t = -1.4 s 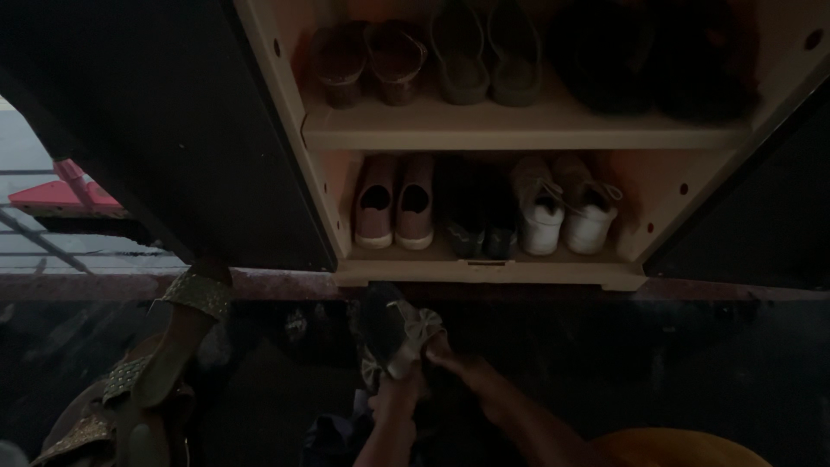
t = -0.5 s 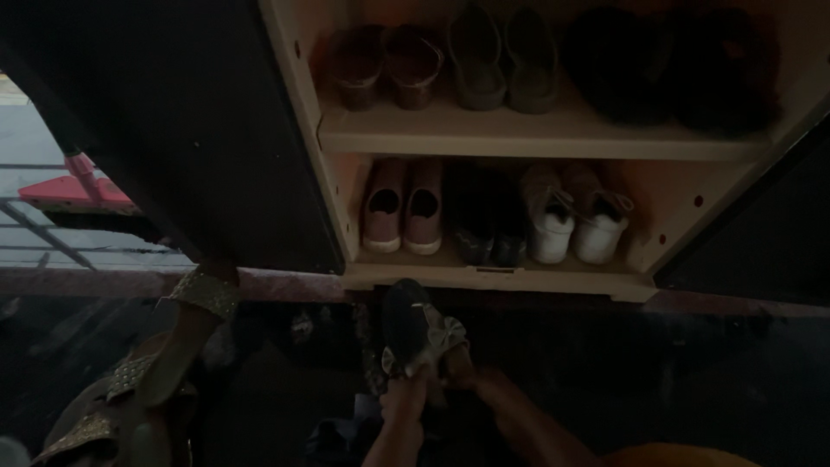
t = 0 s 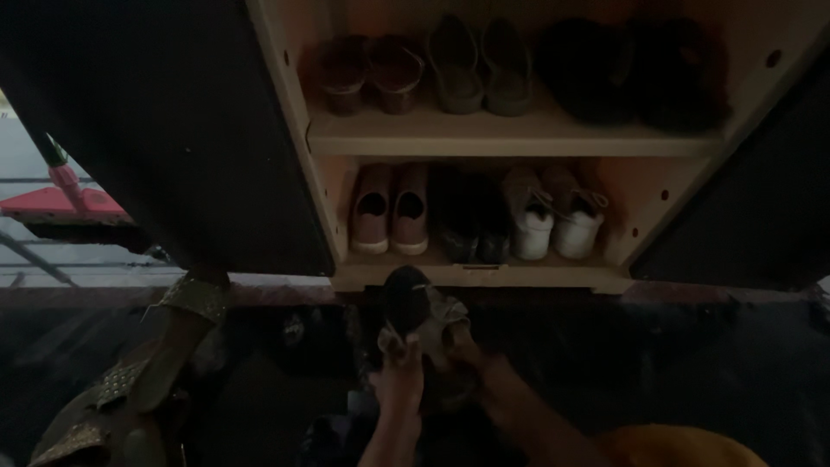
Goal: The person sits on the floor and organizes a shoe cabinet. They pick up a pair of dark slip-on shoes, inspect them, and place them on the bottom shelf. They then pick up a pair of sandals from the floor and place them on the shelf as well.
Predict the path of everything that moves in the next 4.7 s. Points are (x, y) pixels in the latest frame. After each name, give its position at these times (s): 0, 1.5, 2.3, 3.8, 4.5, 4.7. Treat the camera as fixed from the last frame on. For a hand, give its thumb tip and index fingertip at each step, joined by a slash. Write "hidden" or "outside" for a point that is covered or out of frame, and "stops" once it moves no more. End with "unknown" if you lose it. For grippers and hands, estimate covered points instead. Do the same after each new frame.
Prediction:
pair of dark slip-on shoes with pale bows: (423, 331) (438, 206) (577, 201) (607, 230) (599, 206) (600, 203)
left hand: (421, 339)/(393, 354) (395, 254)/(388, 243) (463, 274)/(447, 265) (593, 253)/(552, 280) (595, 203)/(572, 208) (599, 197)/(569, 200)
right hand: (453, 347)/(448, 356) (470, 210)/(463, 212) (622, 188)/(610, 191) (650, 254)/(649, 253) (613, 219)/(633, 202) (622, 219)/(637, 208)

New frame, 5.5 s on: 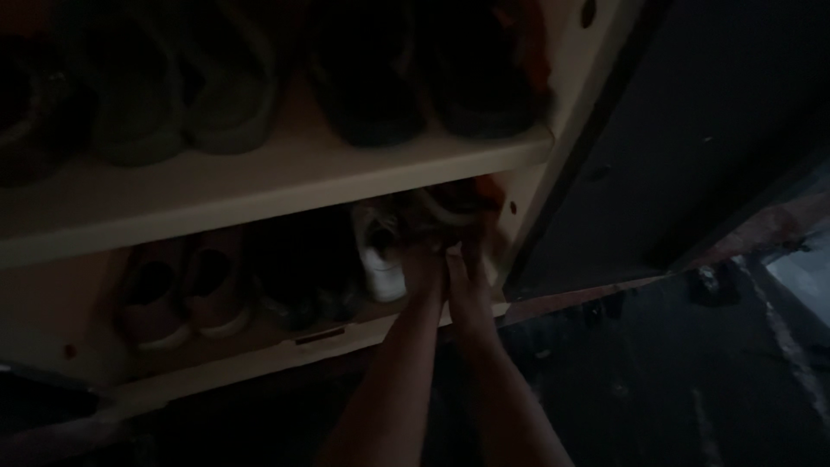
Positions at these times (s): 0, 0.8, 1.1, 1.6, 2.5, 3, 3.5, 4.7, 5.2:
pair of dark slip-on shoes with pale bows: (438, 214) (428, 199) stops
left hand: (445, 241)/(437, 237) (292, 375)/(295, 335) outside outside outside outside outside outside outside
right hand: (453, 256)/(464, 239) (315, 359)/(326, 337) outside outside outside outside outside outside outside

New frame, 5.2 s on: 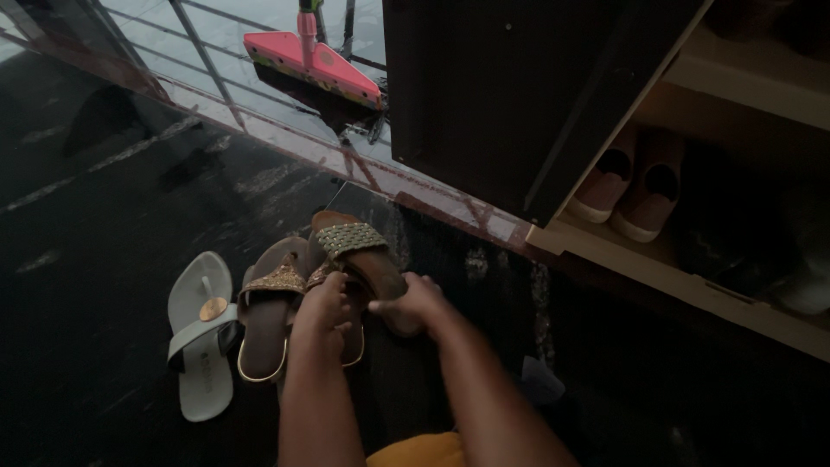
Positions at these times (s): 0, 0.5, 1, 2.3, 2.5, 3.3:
slide sandal with woven metallic strap: (364, 266) (364, 265) (368, 262) (695, 383) (644, 360) (632, 357)
left hand: (340, 274)/(345, 283) (342, 274)/(347, 280) (334, 270)/(341, 279) (709, 389)/(668, 390) (627, 385)/(598, 385) (602, 374)/(587, 401)
right hand: (371, 308)/(404, 278) (371, 316)/(410, 285) (359, 303)/(389, 299) (667, 426)/(677, 447) (652, 426)/(663, 438) (655, 418)/(658, 412)

